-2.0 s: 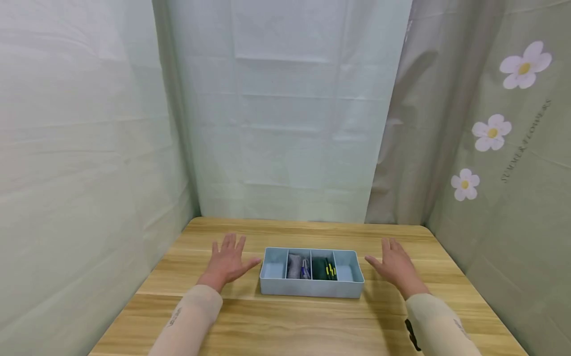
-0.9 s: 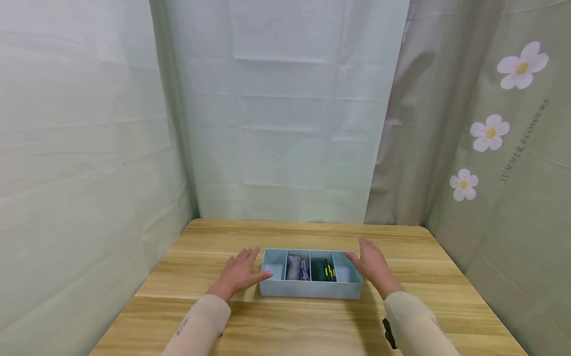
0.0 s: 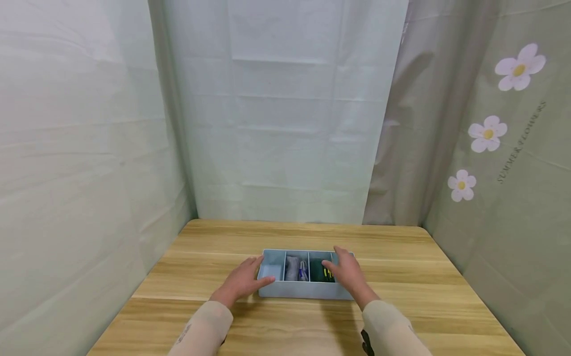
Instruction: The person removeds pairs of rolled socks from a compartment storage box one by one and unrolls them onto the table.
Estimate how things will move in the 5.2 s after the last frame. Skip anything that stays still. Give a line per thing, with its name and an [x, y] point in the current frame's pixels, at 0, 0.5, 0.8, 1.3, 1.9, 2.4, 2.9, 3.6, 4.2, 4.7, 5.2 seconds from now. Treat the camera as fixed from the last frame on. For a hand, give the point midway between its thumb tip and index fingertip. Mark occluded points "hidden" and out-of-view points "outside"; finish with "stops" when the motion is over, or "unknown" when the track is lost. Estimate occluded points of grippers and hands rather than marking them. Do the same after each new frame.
dark green sock with yellow marks: [320, 270] [320, 270] [320, 270] [320, 270] [316, 264] [315, 263] [315, 263] [316, 262] [314, 256] [319, 250] [311, 244]
right hand: [320, 255] [312, 258] [311, 260] [308, 261] [310, 263] [308, 271] [307, 274] [308, 267] [309, 250] [315, 241] [309, 236]

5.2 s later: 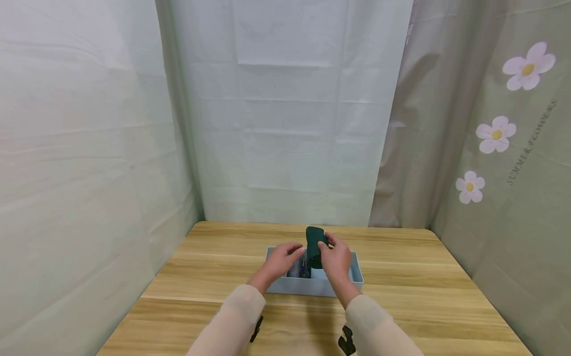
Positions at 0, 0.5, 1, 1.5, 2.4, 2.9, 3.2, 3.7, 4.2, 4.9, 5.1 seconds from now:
dark green sock with yellow marks: [315, 246] [308, 242] [301, 256] [307, 263] [321, 258] [329, 260] [339, 263] [372, 270] [389, 288] [385, 306] [385, 307]
left hand: [294, 248] [296, 244] [290, 250] [297, 257] [304, 256] [307, 259] [308, 263] [318, 271] [343, 292] [362, 326] [363, 330]
right hand: [313, 238] [305, 243] [305, 242] [303, 252] [318, 248] [327, 250] [338, 252] [372, 260] [388, 279] [383, 297] [382, 299]

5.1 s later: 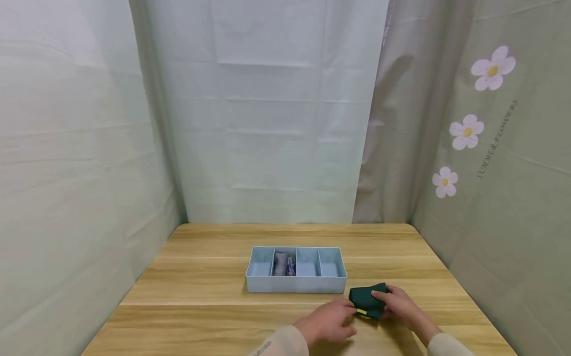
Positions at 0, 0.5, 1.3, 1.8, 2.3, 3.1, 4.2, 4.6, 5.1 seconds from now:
left hand: [346, 323] [348, 325] [348, 328] [348, 330] [349, 329] [349, 330] [357, 330] [356, 337] [348, 336]
right hand: [364, 293] [362, 296] [358, 281] [355, 281] [356, 274] [357, 272] [359, 269] stops

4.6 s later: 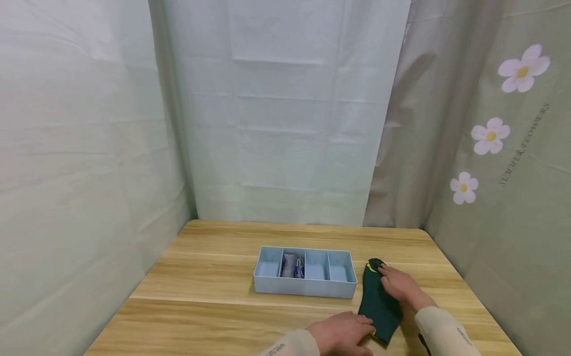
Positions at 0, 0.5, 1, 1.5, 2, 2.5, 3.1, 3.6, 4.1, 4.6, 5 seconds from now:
dark green sock with yellow marks: [379, 302] [377, 304] [375, 303] [375, 306] [372, 306] [371, 305] [366, 300] [365, 302] [362, 303] [360, 314] [358, 314]
left hand: [365, 344] [356, 343] [352, 336] [348, 337] [338, 324] [336, 329] [320, 304] [345, 315] [339, 303] [338, 303] [341, 311]
right hand: [371, 274] [373, 276] [374, 277] [369, 284] [381, 296] [382, 297] [381, 307] [381, 309] [376, 322] [363, 332] [352, 319]

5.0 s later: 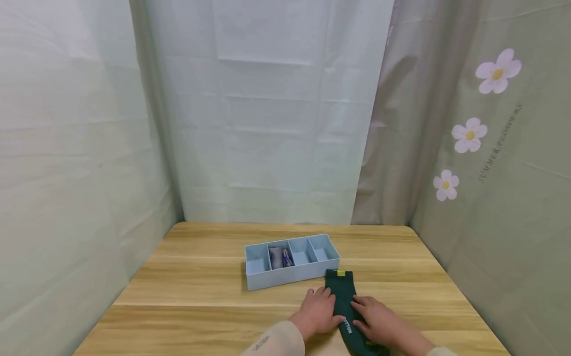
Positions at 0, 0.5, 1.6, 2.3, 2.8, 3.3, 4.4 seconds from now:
dark green sock with yellow marks: [347, 311] [350, 311] [353, 317] [355, 317] [357, 318] [364, 318] [399, 320]
dark green sock with yellow marks: hidden hidden hidden hidden [339, 315] [345, 312] [357, 315]
left hand: [330, 308] [326, 299] [321, 313] [321, 316] [324, 313] [329, 315] [335, 312]
right hand: [342, 315] [354, 301] [352, 307] [355, 303] [358, 302] [365, 301] [398, 314]

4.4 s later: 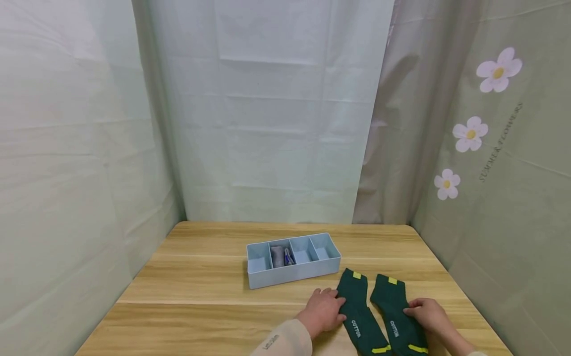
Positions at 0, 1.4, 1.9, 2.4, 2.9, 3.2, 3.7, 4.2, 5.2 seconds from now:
dark green sock with yellow marks: [398, 315] [395, 317] [390, 295] stops
left hand: [336, 311] [326, 304] [306, 290] [284, 254] [271, 248] [275, 246] [278, 248] [279, 253] [276, 259]
right hand: [399, 312] [367, 283] [353, 270] [335, 263] [326, 259] stops

